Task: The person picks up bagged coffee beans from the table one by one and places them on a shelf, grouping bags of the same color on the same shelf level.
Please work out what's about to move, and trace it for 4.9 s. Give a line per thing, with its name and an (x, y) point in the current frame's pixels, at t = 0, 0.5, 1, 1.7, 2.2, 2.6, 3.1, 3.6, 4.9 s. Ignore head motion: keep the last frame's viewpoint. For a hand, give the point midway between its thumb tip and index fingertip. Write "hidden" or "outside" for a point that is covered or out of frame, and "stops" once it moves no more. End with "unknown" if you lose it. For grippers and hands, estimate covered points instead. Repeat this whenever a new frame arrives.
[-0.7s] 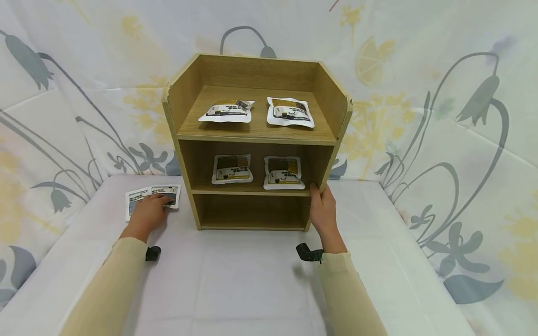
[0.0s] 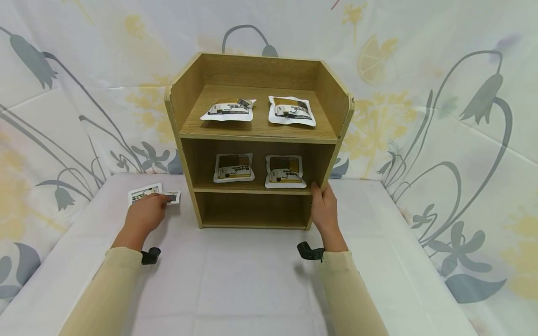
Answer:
white and blue coffee bag: (166, 198) (163, 206) (166, 215) (177, 219) (200, 220) (212, 218) (227, 217) (232, 216) (228, 207)
left hand: (172, 203) (166, 205) (167, 208) (181, 213) (200, 215) (213, 213) (227, 213) (235, 217) (236, 218)

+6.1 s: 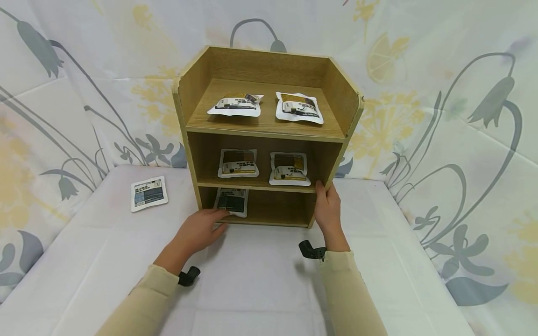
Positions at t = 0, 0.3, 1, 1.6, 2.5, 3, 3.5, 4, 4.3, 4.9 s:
left hand: (231, 220) (221, 222) (198, 217) (181, 208) (165, 203) (164, 202) (161, 200) (160, 197) (158, 197) (156, 192)

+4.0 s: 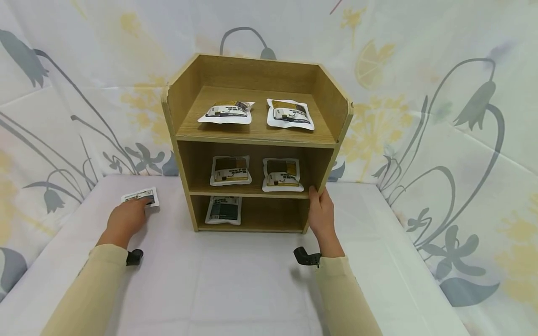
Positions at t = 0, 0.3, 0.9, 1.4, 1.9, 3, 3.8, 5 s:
white and blue coffee bag: (140, 200) (139, 200) (146, 202) (148, 207) (150, 213) (173, 227) (208, 232) (242, 226)
left hand: (152, 206) (149, 206) (147, 201) (149, 202) (150, 206) (176, 218) (207, 221) (240, 215)

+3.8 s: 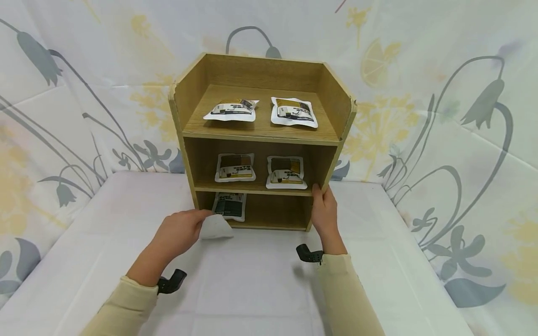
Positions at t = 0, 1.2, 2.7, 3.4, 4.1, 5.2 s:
white and blue coffee bag: (213, 227) (245, 222) (267, 218) (268, 217) (268, 212) (272, 208)
left hand: (212, 217) (243, 211) (264, 217) (273, 223) (277, 223) (280, 223)

